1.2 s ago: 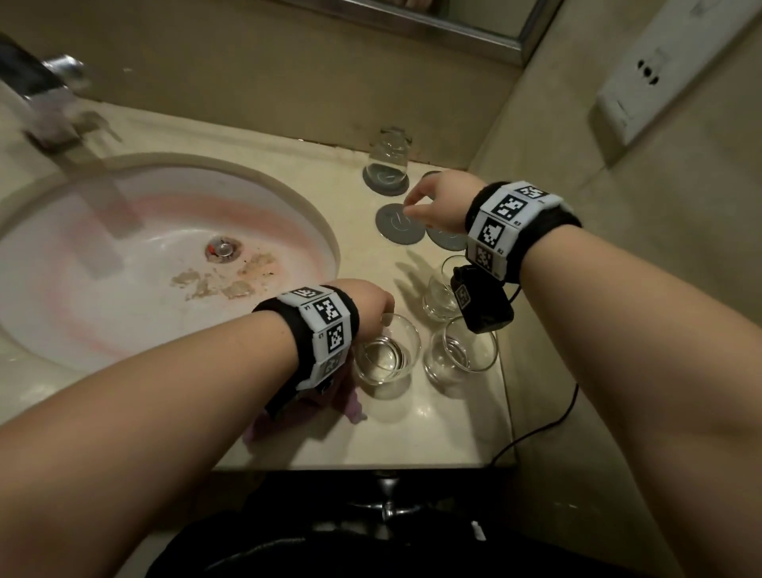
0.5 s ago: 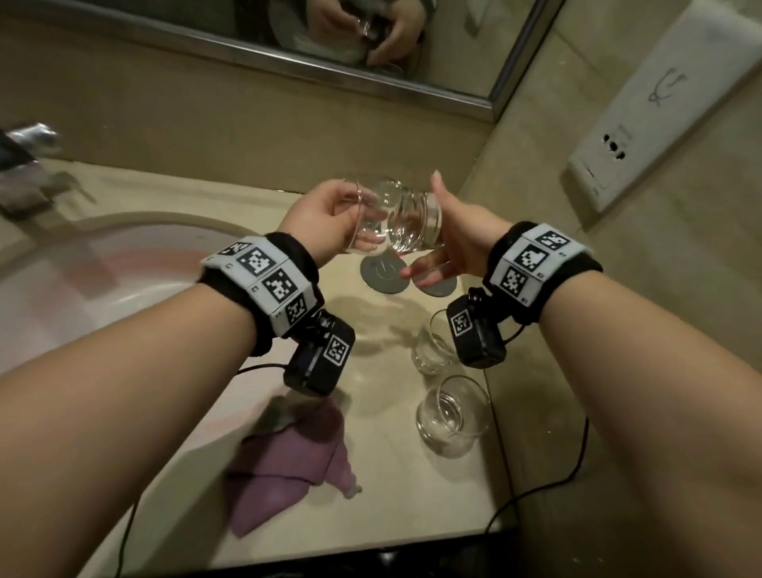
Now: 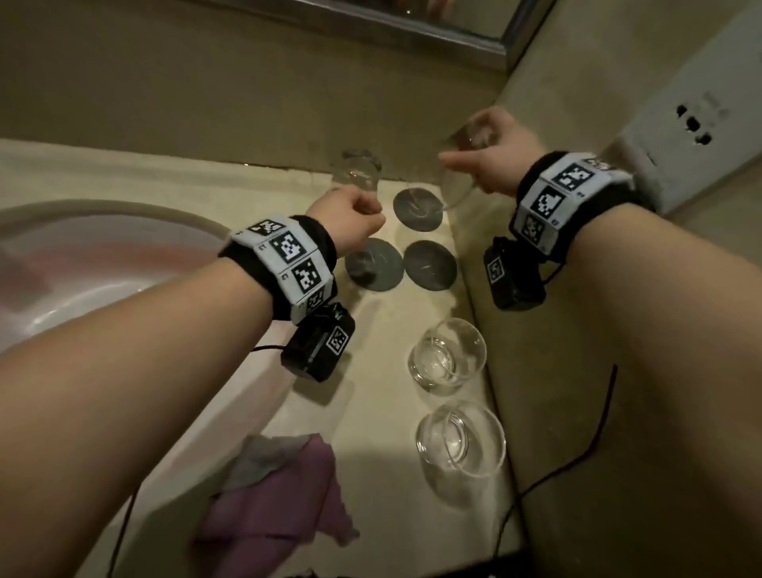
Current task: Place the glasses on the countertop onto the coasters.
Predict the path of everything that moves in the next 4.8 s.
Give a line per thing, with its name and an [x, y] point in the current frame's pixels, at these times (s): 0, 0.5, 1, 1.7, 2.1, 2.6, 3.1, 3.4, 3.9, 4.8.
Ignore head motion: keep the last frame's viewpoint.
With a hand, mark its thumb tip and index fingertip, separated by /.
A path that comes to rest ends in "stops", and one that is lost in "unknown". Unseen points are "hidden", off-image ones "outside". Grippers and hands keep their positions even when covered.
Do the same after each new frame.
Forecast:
clear drinking glass: [466, 161] [425, 193] [424, 195] [429, 195] stops
clear drinking glass: [448, 355] [448, 355] [448, 355] [449, 357] [442, 364] [422, 209] [388, 239] [379, 241] [364, 249] [371, 251]
left hand: [387, 212]/[383, 205] [359, 221]/[362, 226] [356, 228]/[357, 234] [461, 354]/[458, 331] [446, 366]/[437, 354] [412, 233]/[414, 233] [323, 238]/[304, 223] [322, 237]/[307, 224] [328, 258]/[315, 248] [444, 461]/[444, 435]
right hand: [437, 150]/[468, 124] [419, 193]/[429, 155] [418, 195]/[425, 156] [446, 207]/[466, 162] [459, 245]/[470, 221] [444, 174]/[417, 209] [380, 247]/[395, 199] [369, 252]/[380, 202] [358, 258]/[364, 204] [461, 281]/[477, 230]

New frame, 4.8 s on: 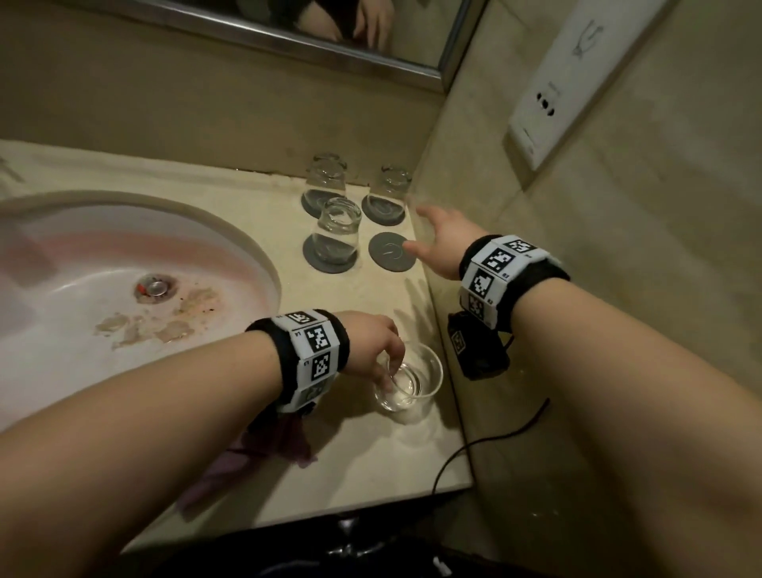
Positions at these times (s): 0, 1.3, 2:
clear drinking glass: [407, 379] [408, 228] [394, 235]
left hand: [391, 389]/[394, 373] [330, 210]/[333, 214] [303, 218]/[307, 222]
right hand: [403, 240]/[418, 205] [404, 231]/[414, 194] [389, 238]/[395, 203]

